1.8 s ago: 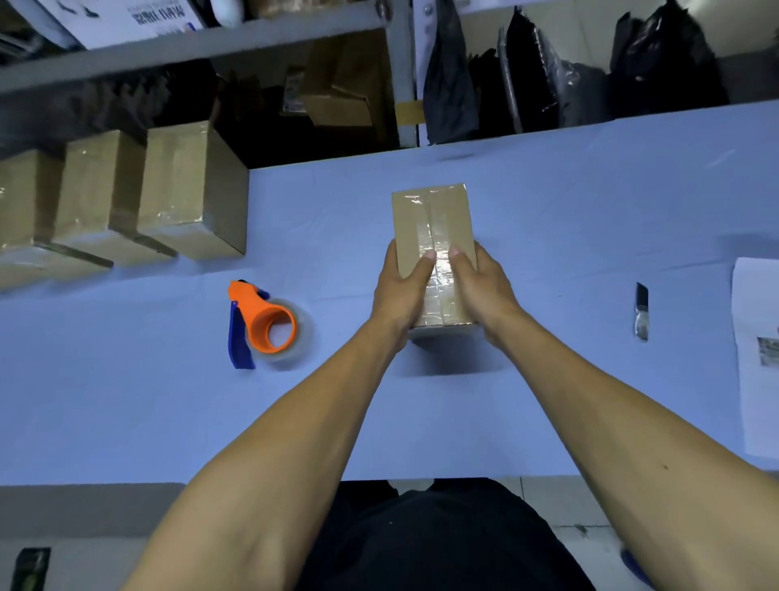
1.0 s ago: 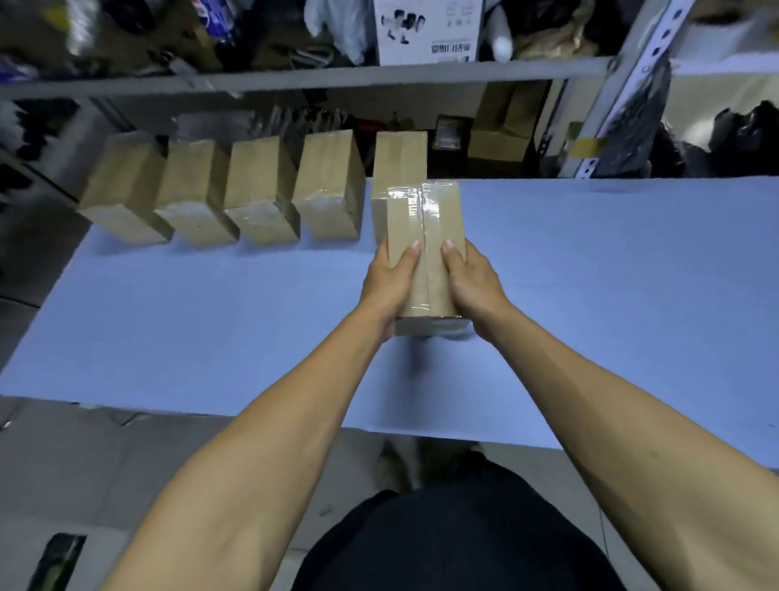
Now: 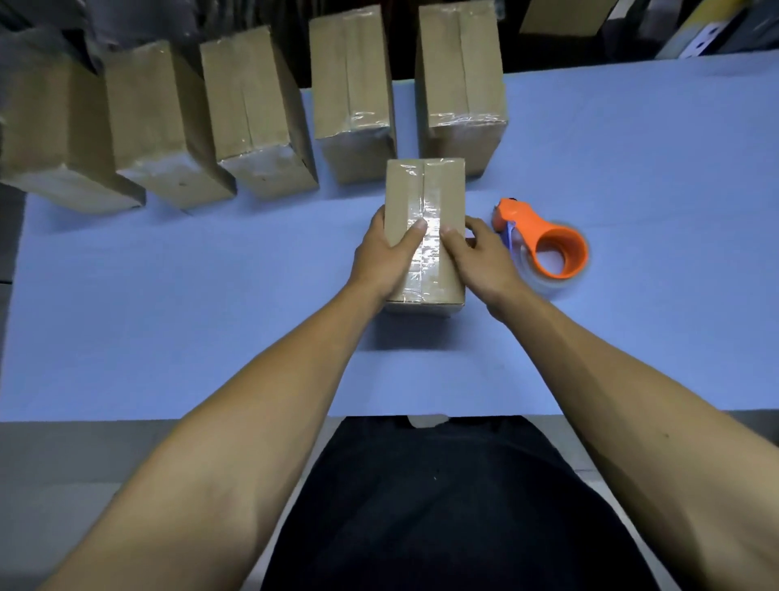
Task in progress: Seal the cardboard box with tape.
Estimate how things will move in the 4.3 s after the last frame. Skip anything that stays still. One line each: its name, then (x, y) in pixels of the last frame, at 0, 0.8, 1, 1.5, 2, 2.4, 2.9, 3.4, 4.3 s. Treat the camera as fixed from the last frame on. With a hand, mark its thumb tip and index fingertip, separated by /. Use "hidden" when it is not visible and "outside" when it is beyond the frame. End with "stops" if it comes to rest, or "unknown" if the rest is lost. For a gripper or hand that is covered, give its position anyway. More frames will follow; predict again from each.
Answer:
taped brown cardboard box: (425, 236) (439, 227) (446, 231) (468, 255) (493, 245) (499, 260) (489, 257) stops
orange and blue tape dispenser: (543, 245) (543, 245) (543, 245) (539, 239) (545, 159) (485, 174) (478, 172) (480, 173) (491, 208)
left hand: (428, 221)/(407, 209) (454, 222)/(420, 155) (458, 223)/(439, 162) (456, 235)/(428, 192) (457, 212)/(435, 188) (448, 217)/(436, 201) (415, 122)/(428, 148) (426, 154)/(431, 154) (405, 208)/(417, 208)
right hand: (442, 228)/(445, 221) (441, 176)/(450, 174) (462, 188)/(469, 181) (517, 264)/(534, 232) (553, 164)/(558, 141) (479, 205)/(490, 147) (479, 200)/(482, 145) (491, 194)/(477, 141) (493, 227)/(501, 193)

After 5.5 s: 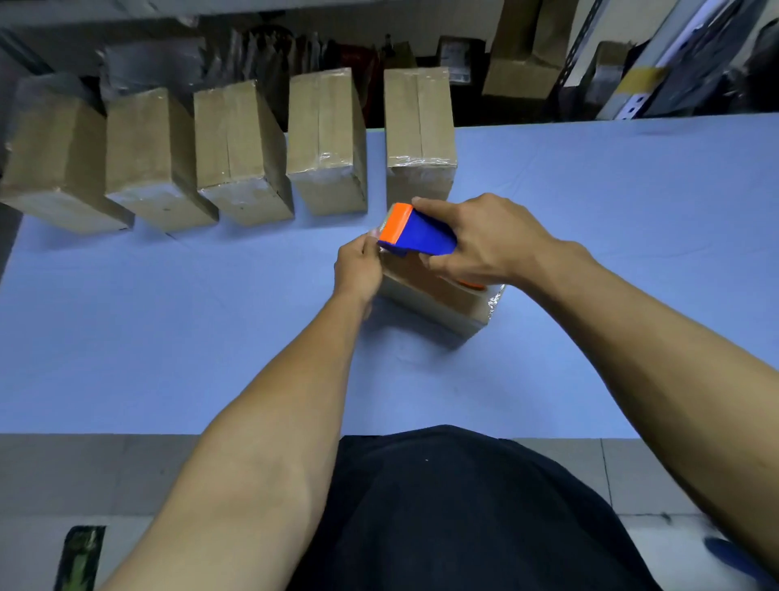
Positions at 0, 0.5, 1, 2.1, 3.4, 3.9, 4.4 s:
taped brown cardboard box: (436, 288) (446, 277) (392, 287) (389, 277) (387, 271) (382, 273) (379, 287)
orange and blue tape dispenser: (426, 238) (524, 281) (461, 285) (491, 299) (479, 289) (474, 287) (475, 284)
left hand: (372, 229)/(389, 251) (370, 231)/(387, 250) (310, 255)/(323, 256) (427, 264)/(398, 234) (432, 270)/(434, 238) (433, 265)/(433, 243) (426, 260)/(422, 245)
right hand: (418, 248)/(411, 191) (525, 293)/(507, 235) (468, 301)/(447, 244) (485, 325)/(480, 263) (473, 292)/(467, 267) (471, 287)/(477, 274) (479, 283)/(469, 276)

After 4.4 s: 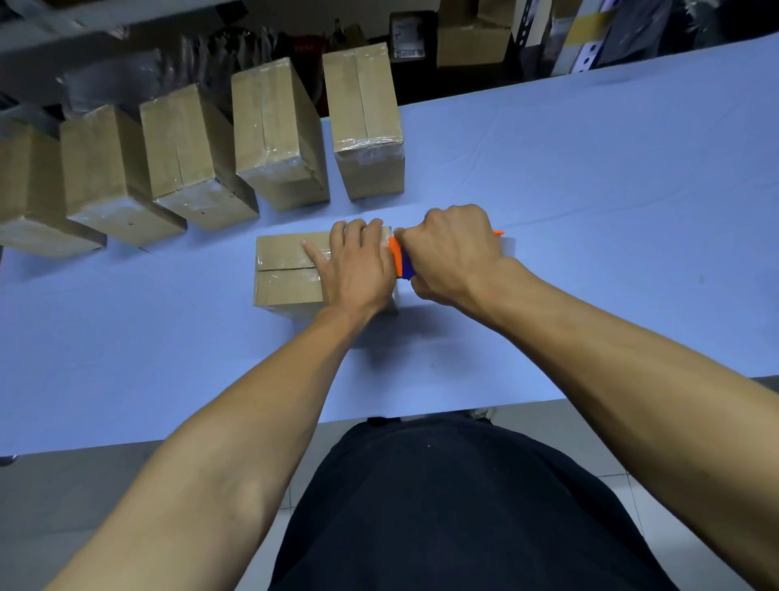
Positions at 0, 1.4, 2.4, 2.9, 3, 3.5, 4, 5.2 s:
taped brown cardboard box: (326, 272) (370, 306) (392, 297) (392, 297) (392, 297) (392, 297) (392, 297) (411, 295)
orange and blue tape dispenser: (424, 257) (437, 224) (420, 201) (413, 204) (411, 206) (453, 220) (455, 216) (497, 226)
left hand: (379, 240)/(376, 227) (387, 233)/(360, 244) (349, 168)/(368, 194) (374, 195)/(376, 197) (377, 196)/(381, 202) (346, 215)/(350, 226) (352, 218)/(358, 229) (436, 257)/(397, 204)
right hand: (426, 256)/(417, 250) (435, 245)/(440, 198) (432, 225)/(415, 155) (425, 222)/(408, 150) (423, 231)/(407, 160) (458, 238)/(453, 177) (461, 231)/(454, 174) (493, 244)/(481, 187)

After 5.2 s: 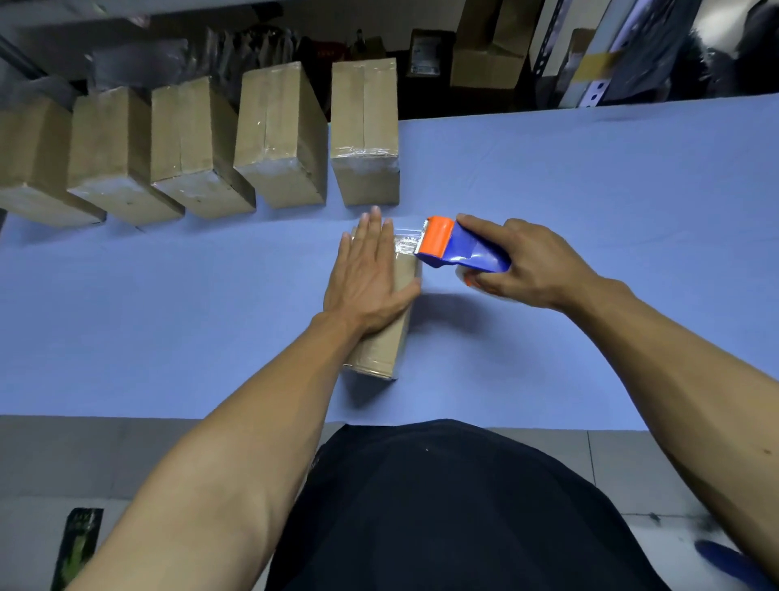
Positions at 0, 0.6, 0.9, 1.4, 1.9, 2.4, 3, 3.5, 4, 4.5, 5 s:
taped brown cardboard box: (382, 306) (382, 306) (391, 304) (390, 305) (383, 309) (386, 310) (327, 212) (325, 223) (335, 222) (334, 268) (364, 290)
orange and blue tape dispenser: (466, 249) (464, 243) (449, 232) (475, 232) (454, 253) (435, 258) stops
left hand: (413, 271)/(381, 215) (415, 276)/(407, 223) (424, 268)/(398, 222) (426, 274)/(406, 224) (365, 252)/(353, 228) (362, 237)/(360, 240) (298, 180)/(298, 192) (319, 203)/(304, 196) (329, 222)/(311, 202) (327, 212)/(338, 214) (355, 256)/(325, 212)
right hand: (468, 266)/(463, 209) (460, 251)/(455, 206) (452, 240)/(450, 217) (459, 243)/(453, 227) (444, 262)/(432, 256) (427, 244)/(419, 260) (377, 161)/(380, 184) (348, 190)/(359, 191) (375, 202)/(363, 194) (343, 223)/(346, 199) (366, 288)/(362, 247)

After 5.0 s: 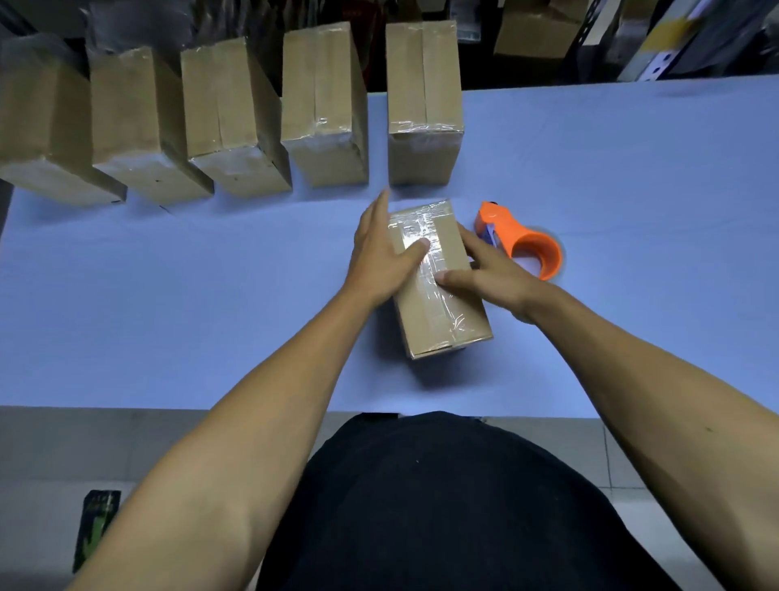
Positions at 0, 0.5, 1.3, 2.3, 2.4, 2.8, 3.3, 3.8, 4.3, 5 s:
taped brown cardboard box: (437, 280) (416, 254) (417, 275) (423, 278) stops
orange and blue tape dispenser: (520, 246) (520, 246) (520, 246) (516, 189) (509, 180) (486, 164) (461, 181) (498, 200) (501, 201) (514, 211)
left hand: (423, 243)/(388, 195) (381, 243)/(343, 234) (437, 262)/(417, 205) (430, 233)/(431, 224) (418, 200)/(422, 210) (431, 121)/(433, 137) (401, 160)/(407, 172) (377, 193)/(375, 205) (385, 202)/(391, 203) (369, 212)/(346, 200)
right hand: (436, 277)/(429, 234) (462, 230)/(490, 216) (449, 229)/(459, 197) (505, 196)/(526, 180) (494, 205)/(524, 171) (477, 201)/(503, 147) (466, 210)/(488, 170) (495, 228)/(514, 192) (496, 229)/(515, 196) (507, 235)/(528, 204)

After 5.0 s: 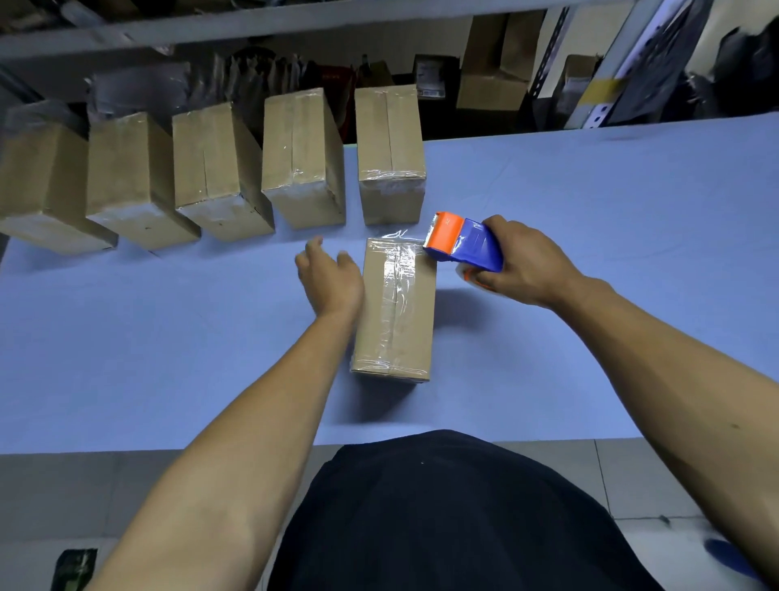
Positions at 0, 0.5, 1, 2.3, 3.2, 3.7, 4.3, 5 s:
taped brown cardboard box: (396, 310) (391, 312) (395, 311) (399, 316) (401, 323) (392, 267) (384, 260) (385, 259)
orange and blue tape dispenser: (466, 245) (467, 252) (503, 261) (479, 291) (469, 305) stops
left hand: (341, 250)/(321, 240) (427, 303)/(401, 239) (429, 306)/(417, 243) (386, 285)/(371, 256) (366, 245)/(365, 257) (333, 211)/(334, 224) (333, 219)/(328, 206) (342, 220)/(340, 201)
right hand: (466, 267)/(484, 238) (456, 270)/(463, 216) (478, 274)/(474, 226) (474, 319)/(466, 280) (426, 243)/(422, 256) (420, 188)/(415, 202) (420, 207)/(411, 202) (408, 203)/(392, 204)

